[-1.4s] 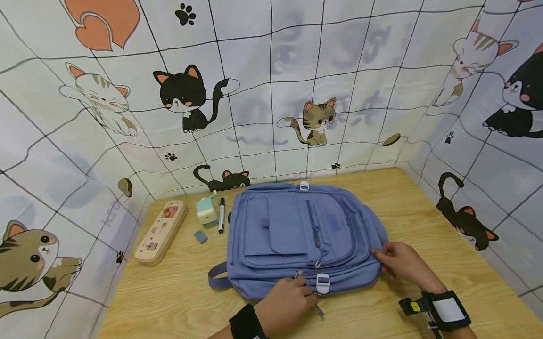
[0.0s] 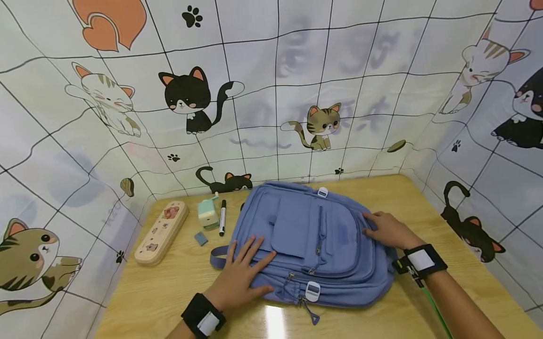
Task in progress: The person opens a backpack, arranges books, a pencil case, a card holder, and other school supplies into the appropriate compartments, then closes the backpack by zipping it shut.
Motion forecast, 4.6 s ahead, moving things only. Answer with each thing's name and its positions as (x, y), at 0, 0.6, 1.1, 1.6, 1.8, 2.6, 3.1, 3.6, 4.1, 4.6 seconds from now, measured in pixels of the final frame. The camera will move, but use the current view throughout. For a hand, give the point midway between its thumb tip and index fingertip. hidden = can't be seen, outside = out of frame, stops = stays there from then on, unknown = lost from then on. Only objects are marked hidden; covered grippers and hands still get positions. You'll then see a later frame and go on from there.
left hand: (278, 270) (264, 222) (264, 211) (259, 213) (260, 224) (259, 247) (262, 271) (267, 284) (295, 308) (298, 296)
right hand: (367, 224) (377, 292) (366, 312) (345, 258) (320, 223) unknown

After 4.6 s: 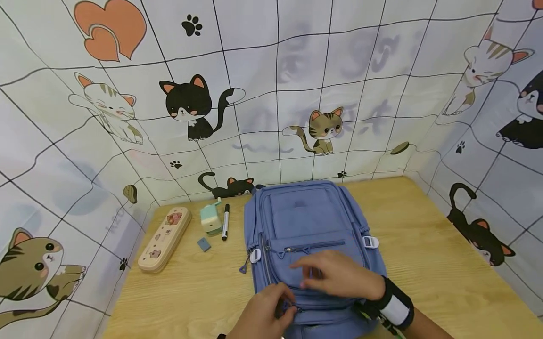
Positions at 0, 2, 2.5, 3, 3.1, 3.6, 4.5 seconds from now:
blue backpack: (311, 256) (314, 259) (316, 255) (312, 258) (312, 259) (304, 266) (305, 269)
left hand: (300, 306) (283, 229) (275, 231) (278, 273) (281, 283) (292, 310) (350, 215)
right hand: (299, 272) (377, 259) (373, 248) (352, 214) (347, 211) (319, 204) (368, 240)

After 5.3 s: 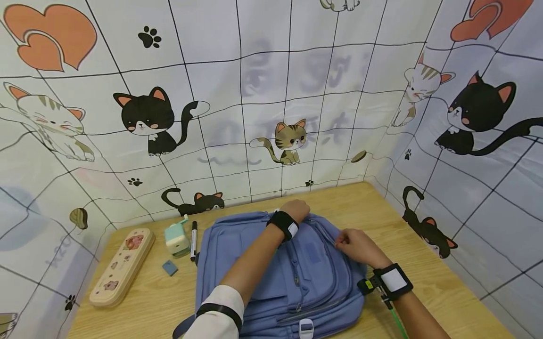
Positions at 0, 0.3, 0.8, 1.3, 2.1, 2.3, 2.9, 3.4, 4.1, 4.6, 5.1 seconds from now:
blue backpack: (278, 276) (281, 277) (281, 277) (281, 277) (282, 278) (282, 279) (282, 280) (282, 278) (286, 278) (286, 275) (292, 274)
left hand: (304, 216) (287, 211) (285, 214) (282, 217) (283, 217) (288, 217) (282, 218) (292, 218) (267, 217) (263, 257) (247, 276)
right hand: (340, 246) (343, 247) (320, 222) (319, 223) (317, 221) (307, 220) (305, 218) (299, 217) (309, 214) (318, 218) (346, 248)

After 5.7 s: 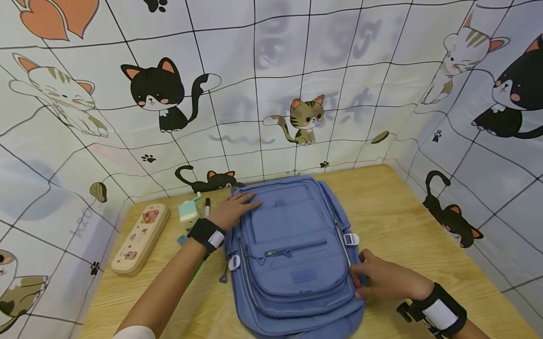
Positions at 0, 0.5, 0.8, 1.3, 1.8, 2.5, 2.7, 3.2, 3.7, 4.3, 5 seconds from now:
mint green pencil sharpener: (189, 213) (189, 213) (189, 213) (189, 213) (189, 210) (184, 203) (186, 202) (273, 277) (278, 257) (290, 285) (290, 285)
left hand: (253, 208) (263, 247) (266, 265) (260, 228) (203, 205) (191, 201) (199, 202) (283, 273) (285, 254) (265, 245) (158, 233)
right hand: (360, 290) (341, 284) (340, 238) (324, 218) (322, 204) stops

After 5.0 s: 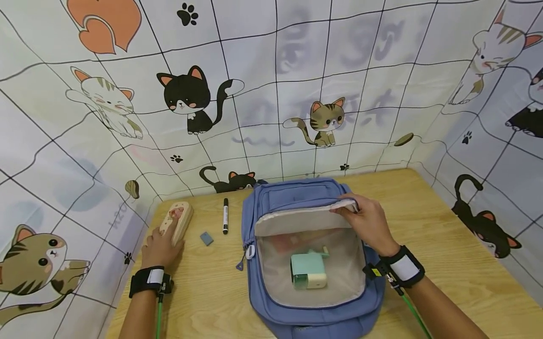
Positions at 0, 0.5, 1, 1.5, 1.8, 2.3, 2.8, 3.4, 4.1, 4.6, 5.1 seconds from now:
cream pencil case with cartoon pictures: (171, 228) (199, 178) (321, 253) (308, 243) (311, 240) (310, 240) hidden hidden hidden hidden hidden
left hand: (183, 229) (208, 197) (319, 267) (306, 251) (307, 254) (283, 251) (258, 227) (262, 221) (316, 225) unknown
right hand: (338, 207) (338, 205) (339, 207) (340, 206) (342, 206) (346, 216) (349, 272) (357, 247) (360, 223) (371, 246) (377, 289)

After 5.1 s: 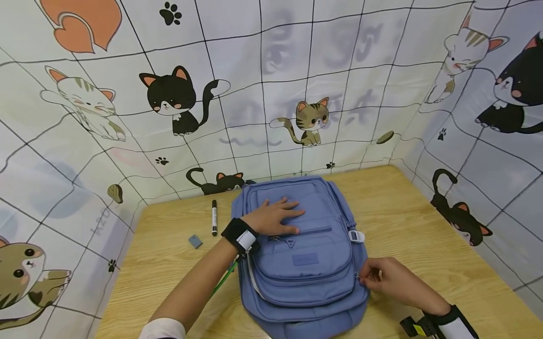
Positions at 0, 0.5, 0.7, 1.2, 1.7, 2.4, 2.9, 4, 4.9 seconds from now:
blue backpack: (300, 255) (301, 256) (301, 255) (301, 256) (301, 257) (300, 254) (297, 250) (292, 245) (290, 244)
right hand: (364, 281) (360, 300) (357, 306) (345, 314) (318, 322) unknown

